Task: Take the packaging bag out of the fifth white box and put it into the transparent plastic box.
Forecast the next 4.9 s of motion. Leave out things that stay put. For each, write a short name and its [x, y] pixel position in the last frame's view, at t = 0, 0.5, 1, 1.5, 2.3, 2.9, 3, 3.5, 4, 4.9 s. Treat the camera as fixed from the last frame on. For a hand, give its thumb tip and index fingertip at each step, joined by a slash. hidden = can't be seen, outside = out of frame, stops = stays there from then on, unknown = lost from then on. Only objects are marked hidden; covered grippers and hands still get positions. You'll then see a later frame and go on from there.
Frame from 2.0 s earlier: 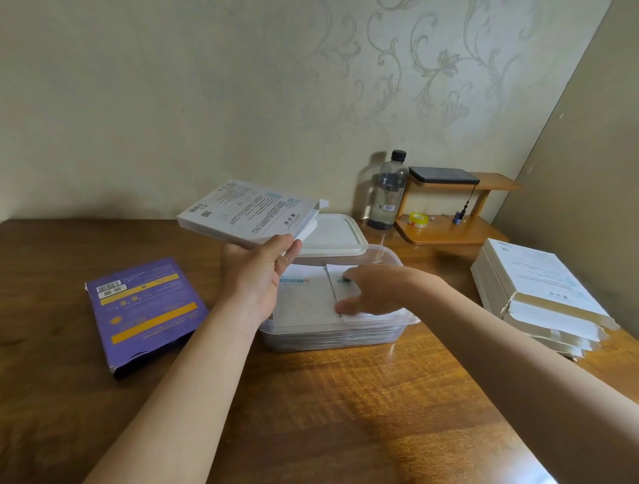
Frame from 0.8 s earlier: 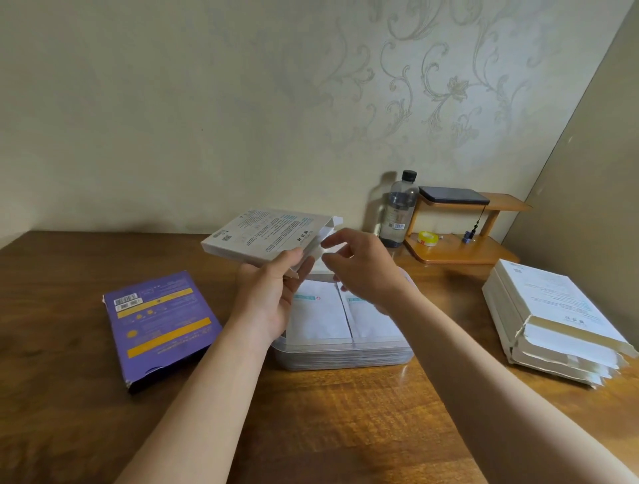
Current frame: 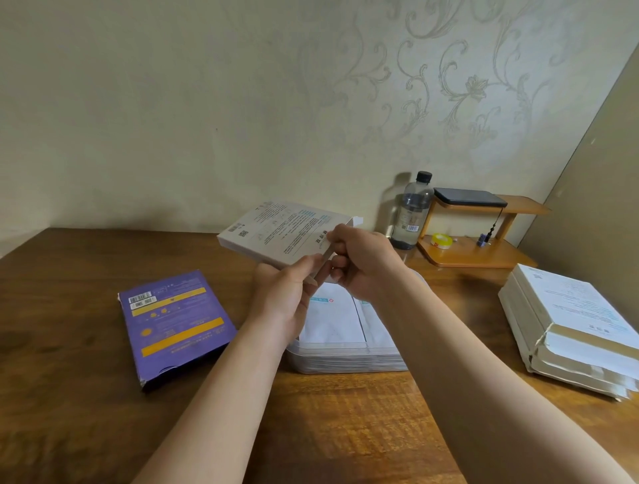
white cardboard box: [285, 233] [278, 236] [274, 239] [267, 244] [270, 242] [272, 240] stops
white sachet with teal label: hidden hidden [330, 239] [358, 218] [349, 311] [327, 317] [327, 317] [325, 316] [324, 318] [333, 315]
left hand: [321, 260]/[314, 243] [314, 257]/[297, 237] [309, 253]/[290, 239] [306, 252]/[290, 240] [303, 249]/[284, 237] [304, 250]/[284, 236] [304, 249]/[285, 236] [305, 249]/[282, 237] [306, 250]/[288, 235] [303, 248]/[290, 232]
right hand: [329, 244]/[327, 240] [325, 233]/[319, 233] [347, 223]/[352, 224] [393, 185]/[393, 196] [352, 294]/[355, 284] [331, 336]/[313, 288] [328, 336]/[311, 288] [322, 337]/[305, 287] [320, 340]/[304, 291] [322, 253]/[319, 221]

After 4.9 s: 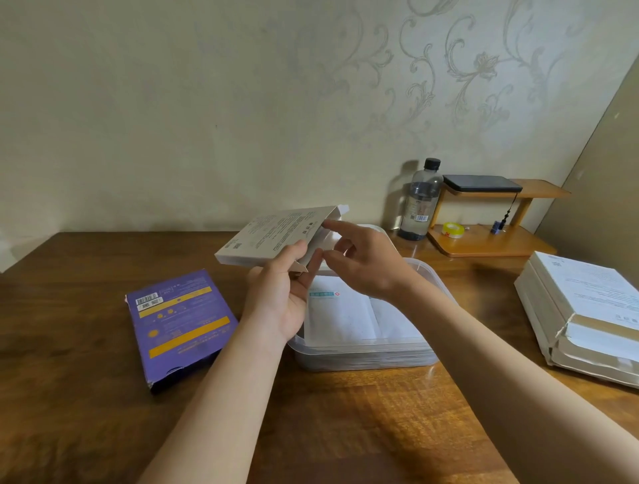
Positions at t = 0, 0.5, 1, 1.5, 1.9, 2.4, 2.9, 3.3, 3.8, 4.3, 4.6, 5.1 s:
white cardboard box: [278, 237] [283, 232] [286, 232] [281, 237] [285, 233] [285, 233] [284, 232] [286, 231] [287, 231] [286, 230] [285, 236] [291, 234]
white sachet with teal label: hidden hidden [331, 253] [368, 248] [403, 233] [408, 301] [408, 312] [409, 312] [402, 312] [407, 316] stops
left hand: [306, 244]/[292, 228] [315, 250]/[299, 234] [317, 253]/[302, 237] [315, 250]/[298, 234] [321, 252]/[306, 235] [321, 253]/[307, 238] [322, 254]/[307, 236] [323, 254]/[308, 235] [324, 255]/[307, 236] [323, 254]/[310, 236] [314, 246]/[301, 234] [314, 247]/[302, 229]
right hand: [326, 248]/[322, 215] [337, 246]/[323, 237] [344, 247]/[347, 246] [391, 238]/[393, 227] [424, 213]/[426, 193] [411, 281]/[406, 249] [381, 322]/[385, 299] [385, 333]/[373, 277] [386, 342]/[375, 290] [372, 318]/[370, 269] [344, 272]/[338, 227] [339, 251]/[320, 235]

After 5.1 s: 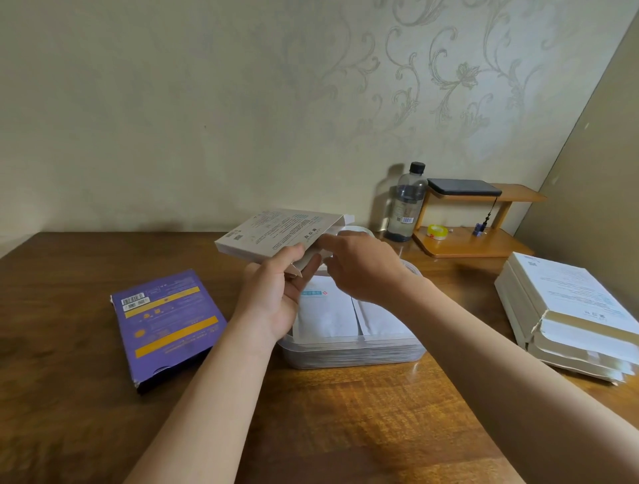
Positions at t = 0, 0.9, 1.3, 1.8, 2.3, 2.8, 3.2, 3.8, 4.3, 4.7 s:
white cardboard box: [280, 234] [275, 232] [270, 235] [265, 233] [256, 229] [258, 230] [260, 230] [262, 228] [265, 231] [273, 230]
white sachet with teal label: hidden [315, 258] [336, 224] [362, 223] [346, 290] [329, 307] stops
left hand: [303, 247]/[291, 229] [304, 249]/[292, 235] [297, 244]/[281, 232] [299, 247]/[285, 231] [293, 244]/[273, 228] [293, 245]/[273, 229] [294, 245]/[275, 227] [296, 246]/[276, 229] [297, 245]/[281, 229] [298, 245]/[285, 225]
right hand: [327, 251]/[308, 235] [339, 240]/[338, 239] [368, 200]/[365, 198] [405, 193]/[400, 197] [363, 251]/[357, 256] [321, 301]/[321, 271] [312, 329]/[303, 283] [313, 332]/[298, 284] [320, 287]/[319, 261] [324, 254]/[304, 225]

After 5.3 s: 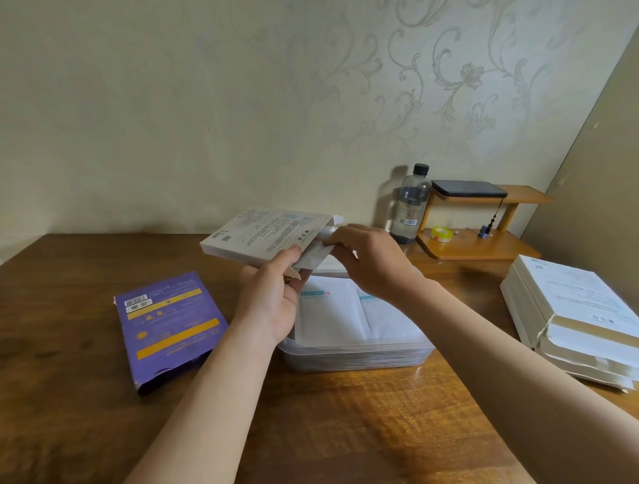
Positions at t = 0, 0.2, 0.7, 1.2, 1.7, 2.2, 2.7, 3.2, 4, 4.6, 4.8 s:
white cardboard box: [268, 236] [261, 235] [262, 236] [265, 231] [267, 232] [269, 231] [271, 230] [283, 236] [452, 238] [588, 250] [609, 264]
white sachet with teal label: [318, 250] [322, 244] [371, 222] [385, 295] [384, 303] [390, 307] [386, 309] [386, 308] [392, 309] stops
left hand: [299, 250]/[285, 233] [298, 249]/[283, 235] [300, 247]/[285, 231] [301, 249]/[284, 231] [302, 250]/[285, 232] [303, 250]/[285, 233] [303, 251]/[288, 232] [301, 246]/[293, 232] [409, 228]/[416, 252] [552, 250]/[541, 257] [563, 254]/[566, 265]
right hand: [331, 241]/[327, 240] [345, 236]/[342, 234] [398, 196]/[399, 198] [378, 258]/[376, 248] [354, 299]/[347, 271] [367, 323]/[357, 283] [372, 336]/[356, 285] [368, 336]/[356, 285] [516, 231]/[501, 237] outside/[632, 265] outside

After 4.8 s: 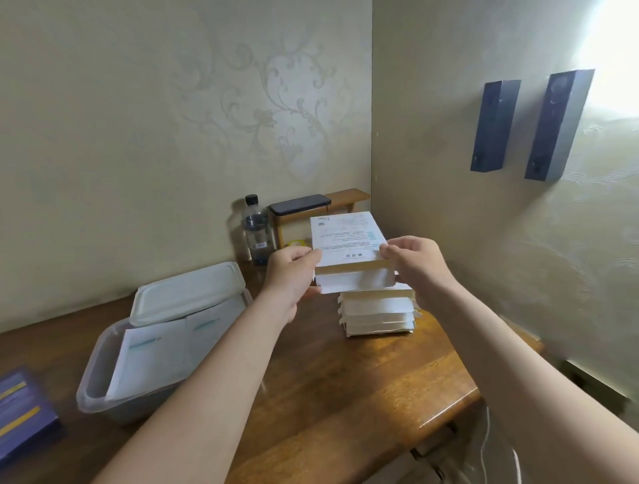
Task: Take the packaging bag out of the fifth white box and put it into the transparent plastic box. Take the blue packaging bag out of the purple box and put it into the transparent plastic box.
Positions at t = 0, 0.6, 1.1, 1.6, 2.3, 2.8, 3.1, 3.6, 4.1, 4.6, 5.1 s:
white cardboard box: [348, 245] [370, 262] [375, 251] stops
purple box with yellow stripes: [20, 414] [20, 414] [20, 414] [20, 414] [20, 414] [16, 413] [21, 410] outside [107, 312] [149, 297] [148, 290]
left hand: [318, 247]/[321, 255] [341, 271]/[344, 265] [330, 258]/[331, 259] [169, 266]/[174, 267] outside outside outside outside [53, 338]/[69, 323] [112, 314]/[124, 305] [105, 306]/[117, 298]
right hand: [382, 246]/[378, 248] [404, 265]/[400, 285] [412, 245]/[420, 263] [223, 251]/[225, 266] outside [6, 419]/[21, 413] [19, 399]/[12, 392] outside [116, 329]/[92, 337] [167, 312]/[149, 320] [147, 307]/[143, 306]

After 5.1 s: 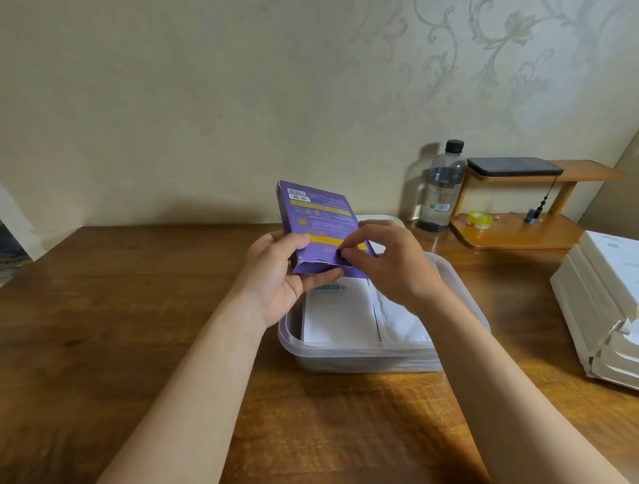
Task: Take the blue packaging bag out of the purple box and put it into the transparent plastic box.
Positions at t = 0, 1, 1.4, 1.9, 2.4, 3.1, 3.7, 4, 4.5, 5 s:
purple box with yellow stripes: [323, 227] [325, 230] [317, 226] [295, 210] [288, 215] [298, 211] [299, 214] [303, 210] [307, 213] [316, 217]
left hand: [309, 237]/[316, 230] [314, 239]/[326, 233] [307, 234]/[319, 227] [302, 223]/[305, 208] [298, 226]/[300, 214] [306, 231]/[310, 215] [309, 225]/[313, 228] [305, 216]/[303, 233] [312, 217]/[312, 230] [320, 218]/[320, 226]
right hand: [346, 251]/[343, 249] [350, 246]/[344, 250] [354, 238]/[349, 241] [358, 228]/[353, 233] [357, 238]/[350, 238] [329, 219]/[354, 219] [338, 237]/[345, 222] [340, 235]/[376, 172] [351, 230]/[360, 188] [369, 228]/[379, 177]

